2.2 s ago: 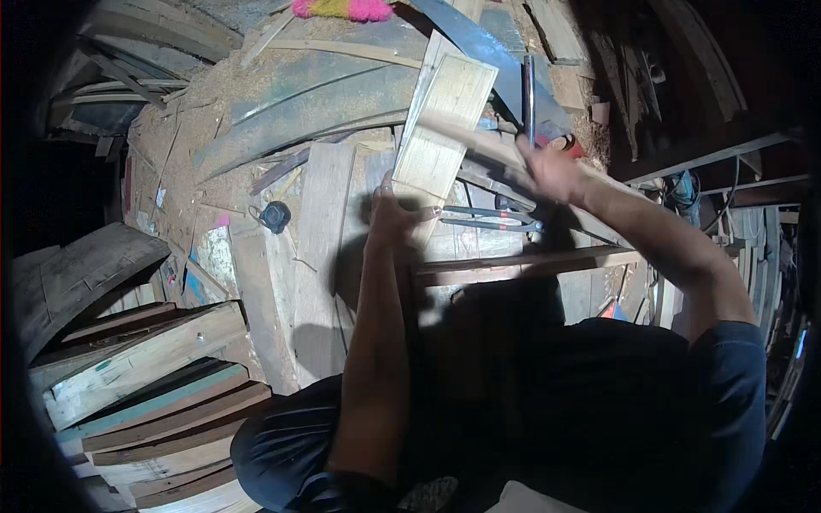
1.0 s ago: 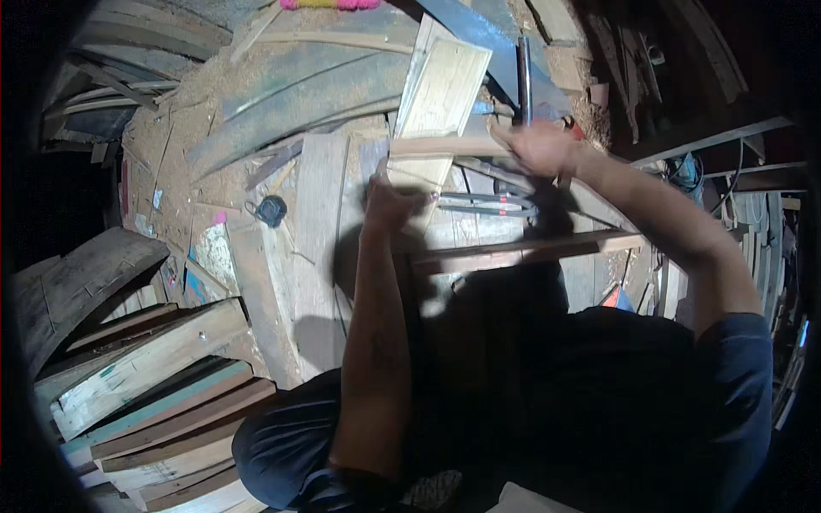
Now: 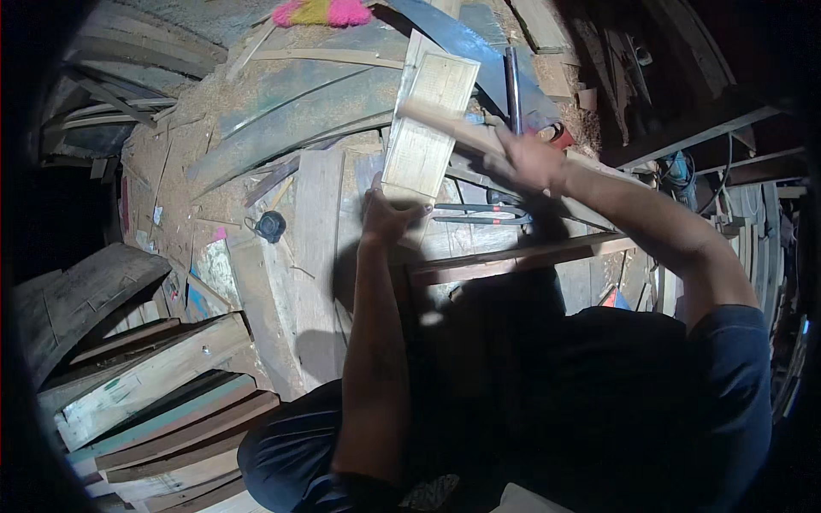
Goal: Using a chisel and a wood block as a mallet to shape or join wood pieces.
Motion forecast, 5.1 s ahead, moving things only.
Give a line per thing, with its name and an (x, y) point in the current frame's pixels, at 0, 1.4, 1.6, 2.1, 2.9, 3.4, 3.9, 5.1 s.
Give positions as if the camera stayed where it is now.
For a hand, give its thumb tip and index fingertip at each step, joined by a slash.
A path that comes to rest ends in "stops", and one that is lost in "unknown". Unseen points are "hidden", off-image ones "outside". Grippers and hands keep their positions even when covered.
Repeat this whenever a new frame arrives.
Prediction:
long wooden sanding stick: (489, 142) (505, 96) (495, 164) (511, 94) (500, 130) (494, 160) (502, 94) (492, 165)
right hand: (491, 162)/(500, 139) (498, 130)/(512, 111) (498, 168)/(502, 139) (502, 121)/(518, 104) (497, 152)/(511, 135) (499, 168)/(504, 142) (489, 124)/(506, 110) (499, 165)/(509, 145)

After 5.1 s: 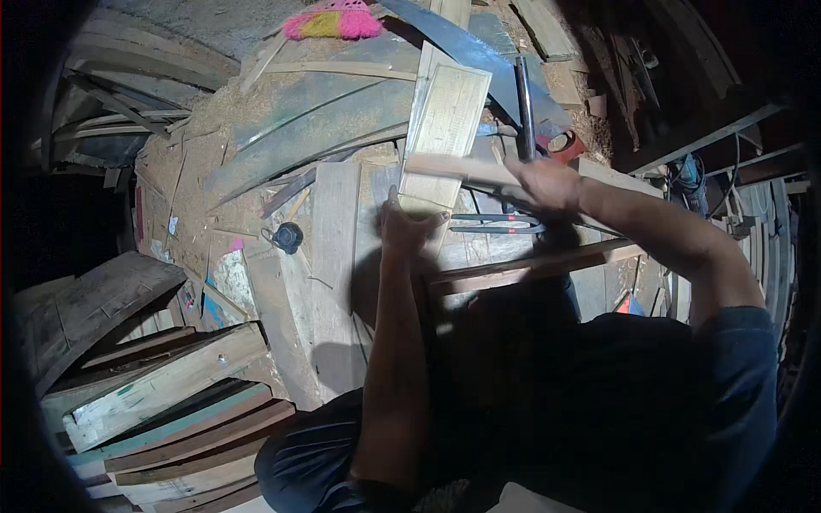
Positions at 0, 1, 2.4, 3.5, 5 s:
long wooden sanding stick: (503, 176) (521, 132) (515, 130) (502, 135) (497, 167)
left hand: (442, 219)/(400, 193) (449, 214)/(411, 184) (444, 212)/(413, 180) (444, 215)/(416, 187) (443, 211)/(423, 192)
right hand: (509, 175)/(518, 154) (527, 161)/(535, 141) (518, 163)/(528, 143) (500, 156)/(512, 137) (500, 177)/(509, 156)

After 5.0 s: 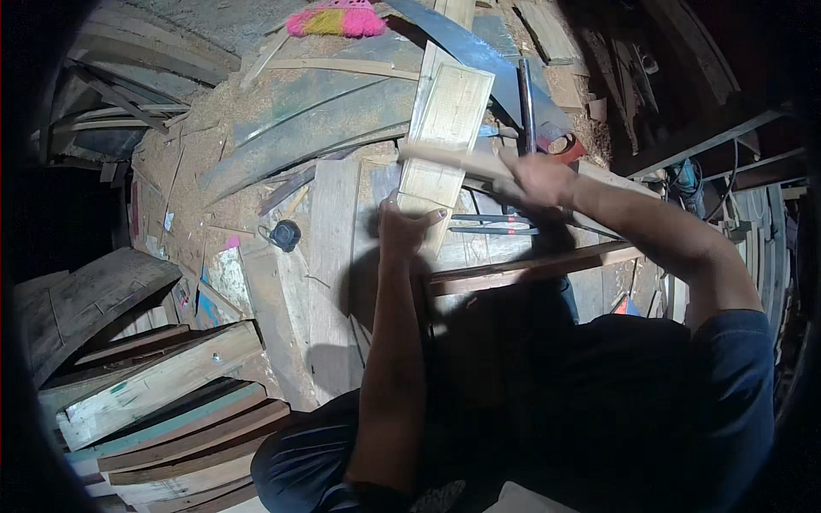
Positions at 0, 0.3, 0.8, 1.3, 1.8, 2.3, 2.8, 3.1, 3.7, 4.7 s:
long wooden sanding stick: (498, 168) (507, 122) (505, 181) (521, 104) (512, 181) (527, 140) (531, 130) (536, 119) (508, 158) (506, 181)
right hand: (500, 178)/(510, 158) (503, 151)/(518, 134) (512, 184)/(518, 163) (521, 135)/(534, 121) (520, 183)/(528, 164) (534, 154)/(543, 138) (531, 161)/(545, 145) (532, 151)/(543, 139) (516, 168)/(520, 146) (516, 184)/(516, 159)

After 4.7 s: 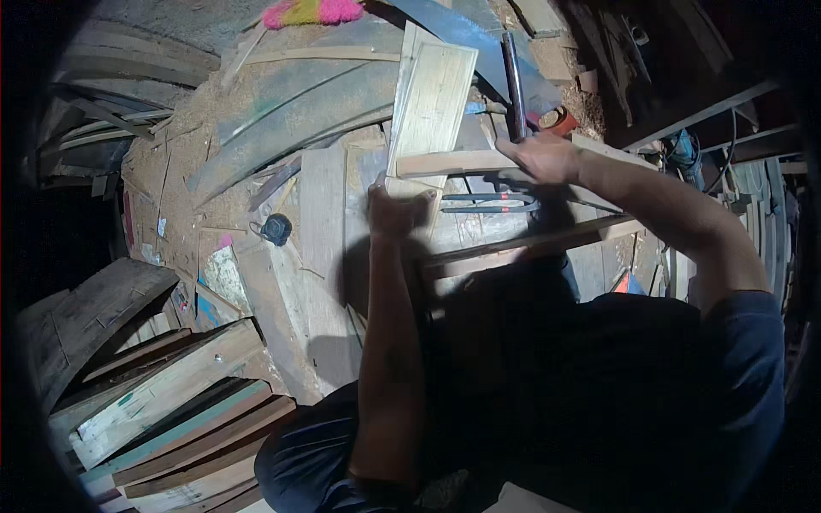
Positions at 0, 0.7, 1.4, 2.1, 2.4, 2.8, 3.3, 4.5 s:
long wooden sanding stick: (494, 160) (485, 149) (478, 145) (482, 110) (497, 93) (490, 120) (483, 124) (494, 106)
right hand: (504, 162)/(502, 136) (500, 158)/(504, 136) (489, 160)/(495, 139) (490, 130)/(501, 111) (489, 123)/(502, 106) (494, 149)/(500, 128) (490, 144)/(496, 114) (497, 119)/(502, 98)

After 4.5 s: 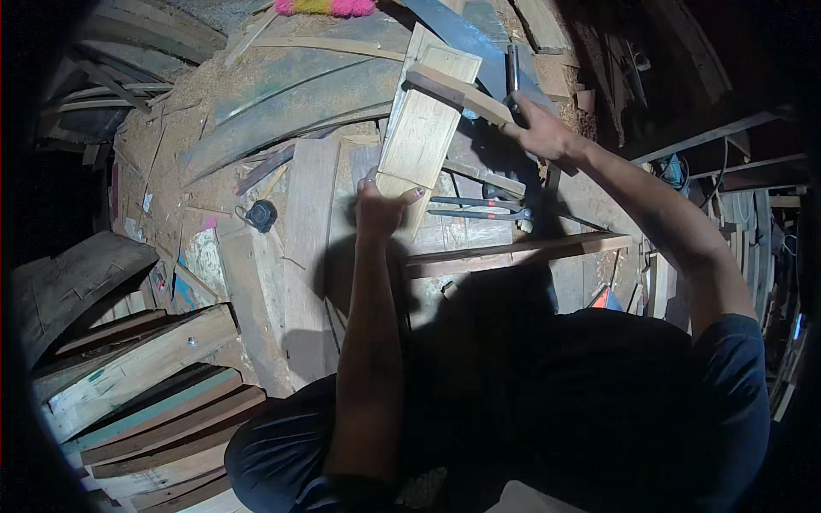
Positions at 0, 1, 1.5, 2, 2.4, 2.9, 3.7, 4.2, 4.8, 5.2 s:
pale flat wooden board: (425, 123) (428, 126) (425, 122) (425, 125) (431, 118) (370, 94) (361, 128) (370, 142) (374, 124) (417, 124)
long wooden sanding stick: (498, 115) (485, 172) (496, 156) (523, 85) (557, 127) (585, 149) (547, 148) (500, 142) (528, 149) (508, 133)
left hand: (415, 192)/(389, 170) (418, 191)/(394, 168) (413, 188)/(383, 166) (428, 203)/(375, 159) (457, 144)/(404, 91) (383, 51)/(302, 62) (333, 147)/(323, 147) (391, 164)/(394, 168) (389, 174)/(341, 144) (428, 179)/(380, 133)
right hand: (499, 127)/(507, 109) (500, 174)/(473, 144) (511, 166)/(477, 142) (528, 105)/(517, 61) (556, 139)/(566, 106) (587, 161)/(585, 139) (542, 163)/(544, 136) (516, 168)/(518, 127) (532, 173)/(537, 130) (523, 158)/(523, 116)

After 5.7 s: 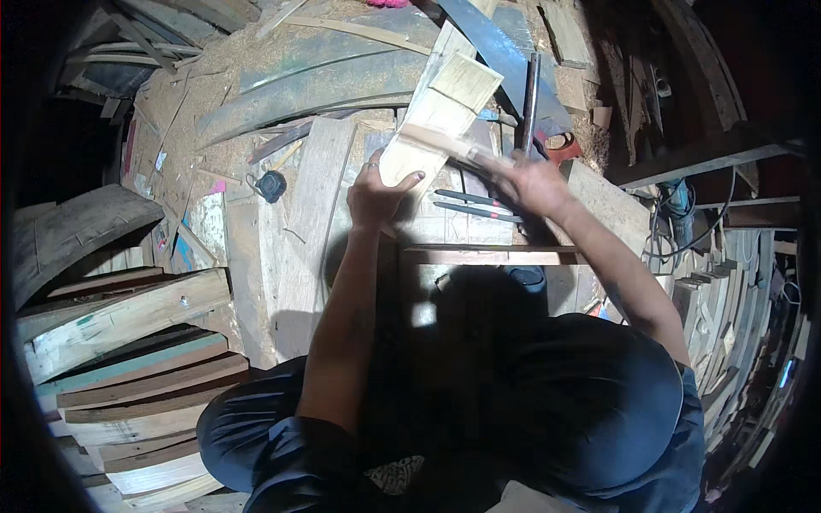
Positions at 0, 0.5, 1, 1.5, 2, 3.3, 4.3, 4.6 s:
long wooden sanding stick: (490, 164) (521, 127) (483, 179) (511, 127) (495, 169) (529, 130) (512, 131) (521, 124)
right hand: (501, 176)/(482, 145) (510, 155)/(500, 117) (509, 184)/(472, 158) (522, 164)/(499, 120) (523, 175)/(491, 144) (535, 137)/(521, 131) (522, 176)/(519, 136) (530, 169)/(523, 133)

